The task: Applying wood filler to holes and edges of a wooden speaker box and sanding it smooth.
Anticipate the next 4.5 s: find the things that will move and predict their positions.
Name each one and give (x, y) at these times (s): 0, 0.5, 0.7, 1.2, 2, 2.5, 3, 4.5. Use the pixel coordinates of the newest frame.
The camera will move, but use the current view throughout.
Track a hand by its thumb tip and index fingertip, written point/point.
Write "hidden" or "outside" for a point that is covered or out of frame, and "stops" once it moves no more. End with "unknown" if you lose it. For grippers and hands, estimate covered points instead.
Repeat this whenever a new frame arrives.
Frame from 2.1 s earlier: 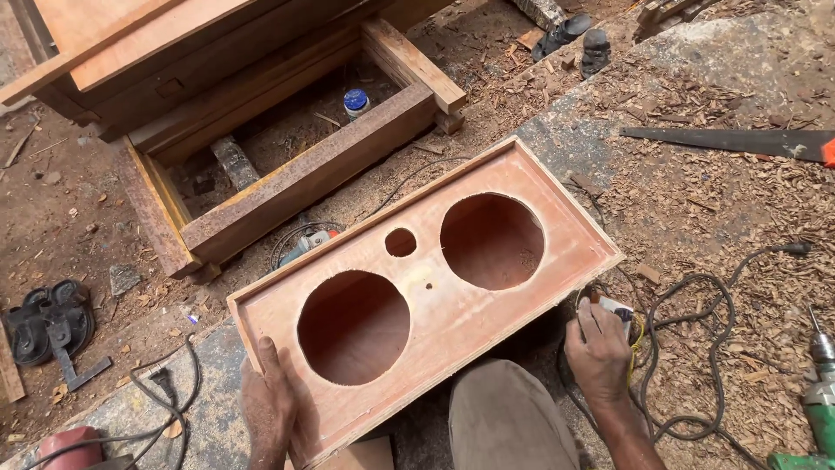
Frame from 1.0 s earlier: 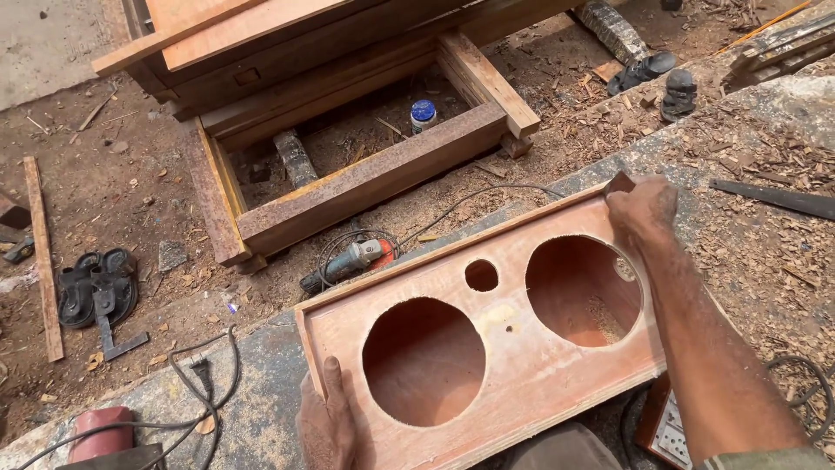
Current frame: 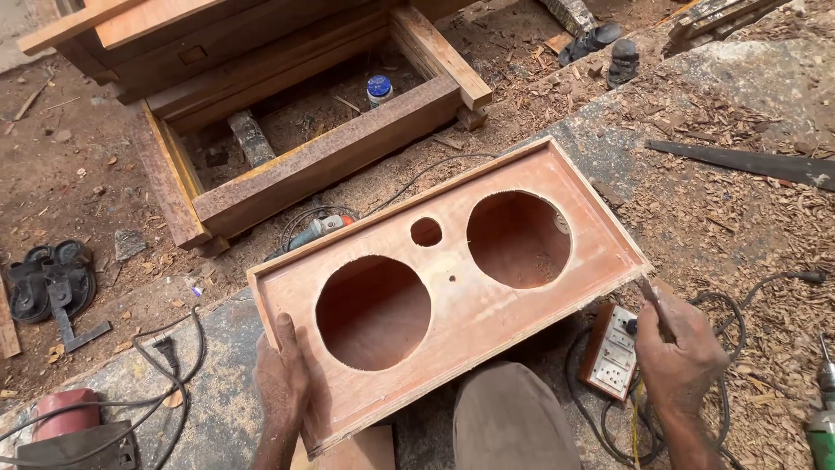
wooden speaker box: (451, 279) (473, 290) (475, 284) (483, 287) (487, 298) (332, 301) (352, 286) (493, 278)
small flat putty scraper: (651, 296) (614, 249) (524, 183) hidden hidden (356, 236) hidden (303, 252)
left hand: (283, 317)/(280, 340) (294, 317)/(294, 328) (297, 316)/(294, 327) (297, 317)/(329, 317) (289, 337)/(321, 319) (286, 313)/(303, 295) (291, 334)/(313, 316) (265, 341)/(286, 315)
right hand: (645, 312)/(651, 303) (616, 262)/(612, 256) (528, 186)/(541, 187) (407, 226)/(416, 222) (356, 243)/(369, 241) (356, 235)/(348, 234) unknown

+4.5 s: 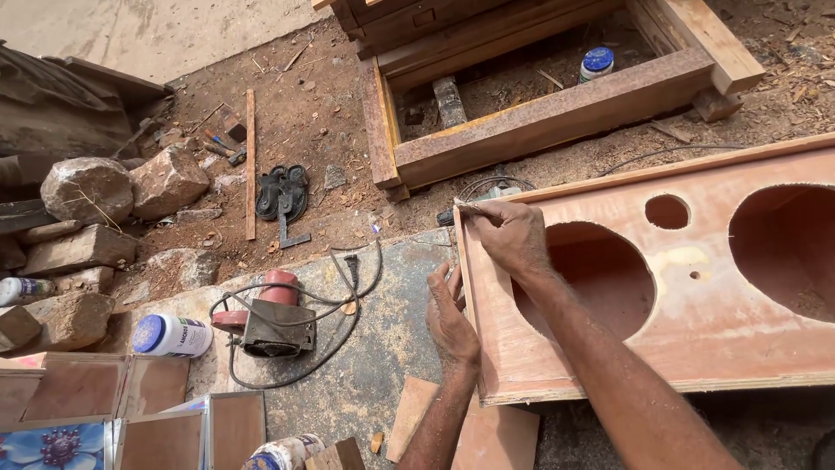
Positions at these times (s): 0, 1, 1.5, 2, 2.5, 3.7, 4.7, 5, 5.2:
wooden speaker box: (691, 275) (688, 279) (675, 276) (673, 273) (674, 282) (677, 271) (683, 265) (680, 263) (676, 249)
small flat putty scraper: (474, 209) (499, 209) (478, 229) (489, 211) (482, 280) (492, 195) (516, 247) (493, 203) (479, 208)
left hand: (430, 280)/(445, 266) (438, 272)/(451, 265) (443, 271)/(458, 266) (440, 271)/(459, 268) (439, 274)/(456, 269) (439, 267)/(457, 264) stops
right hand: (475, 219)/(471, 208) (506, 217)/(498, 212) (484, 241)/(473, 230) (493, 215)/(490, 212) (492, 276)/(485, 276) (498, 202)/(498, 191) (515, 260)/(517, 243) (488, 214)/(493, 199) (485, 214)/(485, 202)

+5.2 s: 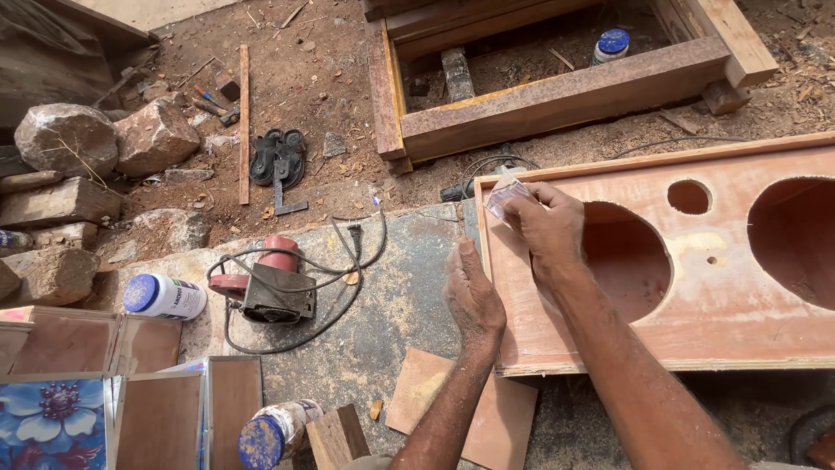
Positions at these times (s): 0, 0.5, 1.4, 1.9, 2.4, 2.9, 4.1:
wooden speaker box: (711, 261) (705, 284) (703, 281) (702, 281) (708, 288) (708, 287) (686, 284)
small flat putty scraper: (508, 200) (508, 248) (456, 254) (454, 250) (452, 255) (454, 255) (474, 253)
left hand: (465, 250)/(474, 245) (508, 264)/(506, 278) (458, 269)/(462, 268) (458, 266)/(462, 270) (457, 270)/(463, 275) (456, 269)/(459, 274) (475, 268)/(472, 259)
right hand: (513, 206)/(513, 195) (549, 260)/(548, 218) (491, 262)/(497, 212) (512, 301)/(497, 245) (482, 249)/(488, 211) (502, 259)/(498, 208) (493, 261)/(489, 245)

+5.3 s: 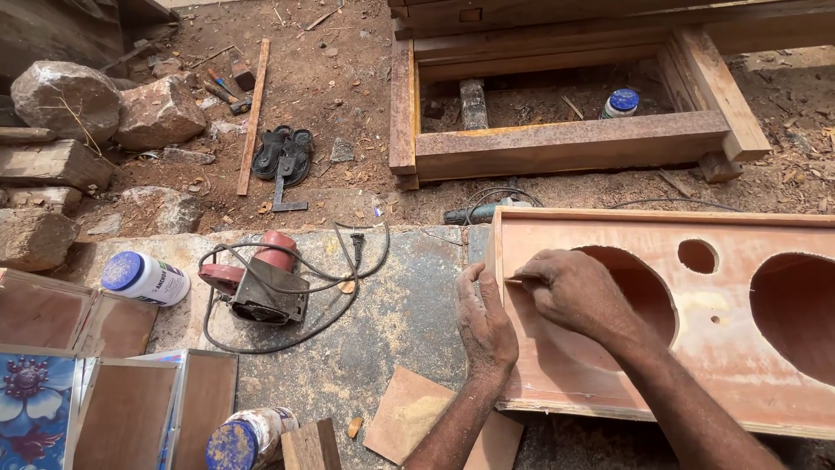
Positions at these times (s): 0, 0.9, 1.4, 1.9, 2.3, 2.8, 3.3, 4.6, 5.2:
wooden speaker box: (714, 320) (711, 315) (667, 298) (630, 302) (653, 301) (646, 307) (609, 298) (676, 306) (686, 327)
small flat putty scraper: (522, 281) (529, 286) (526, 400) (672, 428) (492, 391) (680, 442) (504, 351) (604, 464) (621, 443)
left hand: (486, 275)/(482, 264) (476, 242)/(476, 248) (474, 232)/(479, 242) (475, 237)/(468, 250) (467, 235)/(468, 250) (470, 238)/(461, 252) (470, 237)/(466, 254) (480, 235)/(472, 248) (489, 244)/(475, 240)
right hand: (540, 282)/(521, 273) (549, 304)/(524, 295) (552, 406)/(506, 396) (703, 441)/(677, 434) (524, 415)/(504, 407) (687, 444)/(669, 436) (517, 355)/(507, 343) outside/(608, 452) (622, 461)/(618, 436)

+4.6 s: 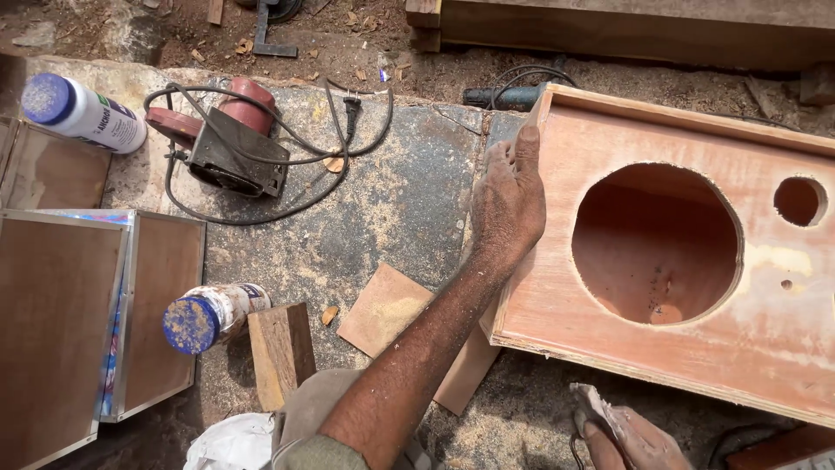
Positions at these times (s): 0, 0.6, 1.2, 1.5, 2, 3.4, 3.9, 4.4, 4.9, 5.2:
wooden speaker box: (763, 274) (775, 305) (774, 321) (774, 321) (774, 321) (815, 260) (818, 257) (805, 249) (797, 262) (775, 269)
small flat putty scraper: (591, 407) (641, 413) (604, 416) (584, 417) (505, 431) (766, 268) (788, 284) (727, 228) (823, 269) (781, 306)
left hand: (535, 134)/(509, 150) (551, 149)/(519, 140) (431, 141)/(442, 134) (420, 119)/(431, 126) (458, 119)/(447, 127) (566, 140)/(516, 160) (573, 140)/(506, 157) (559, 150)/(501, 171) (561, 145)/(494, 160) (549, 148)/(485, 161)
right hand: (602, 425)/(600, 397) (636, 430)/(640, 405) (412, 397)/(417, 384) (578, 431)/(584, 399) (544, 462)/(502, 410) (820, 278)/(765, 262) (810, 327)/(785, 286) (721, 250)/(711, 258) (814, 281)/(819, 254) (796, 297)/(792, 294)

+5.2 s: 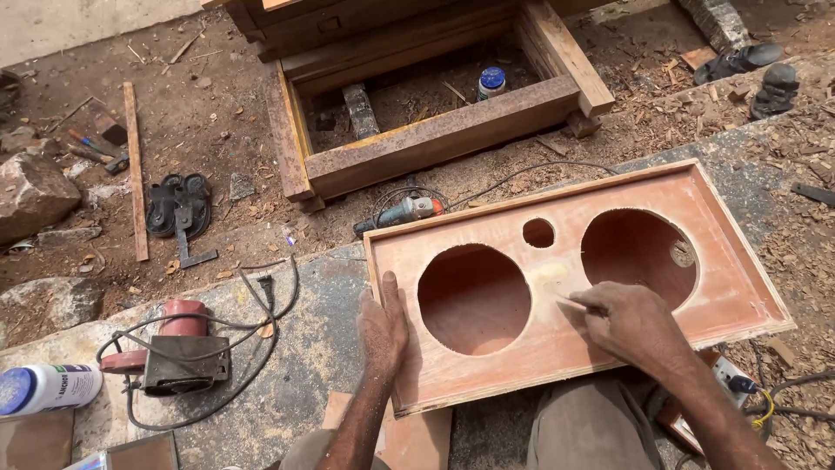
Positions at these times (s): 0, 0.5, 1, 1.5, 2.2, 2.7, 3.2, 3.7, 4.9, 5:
small flat putty scraper: (575, 305) (558, 280) (673, 359) (568, 307) (561, 290) (582, 266) (561, 229) (557, 202) (516, 259) (509, 240)
right hand: (576, 297)/(580, 294) (560, 284)/(560, 286) (677, 358)/(676, 341) (577, 322)/(561, 304) (583, 304)/(554, 284) (600, 284)/(582, 269) (564, 241)/(555, 216) (552, 212)/(553, 207) (517, 266)/(507, 262) (507, 248)/(499, 241)

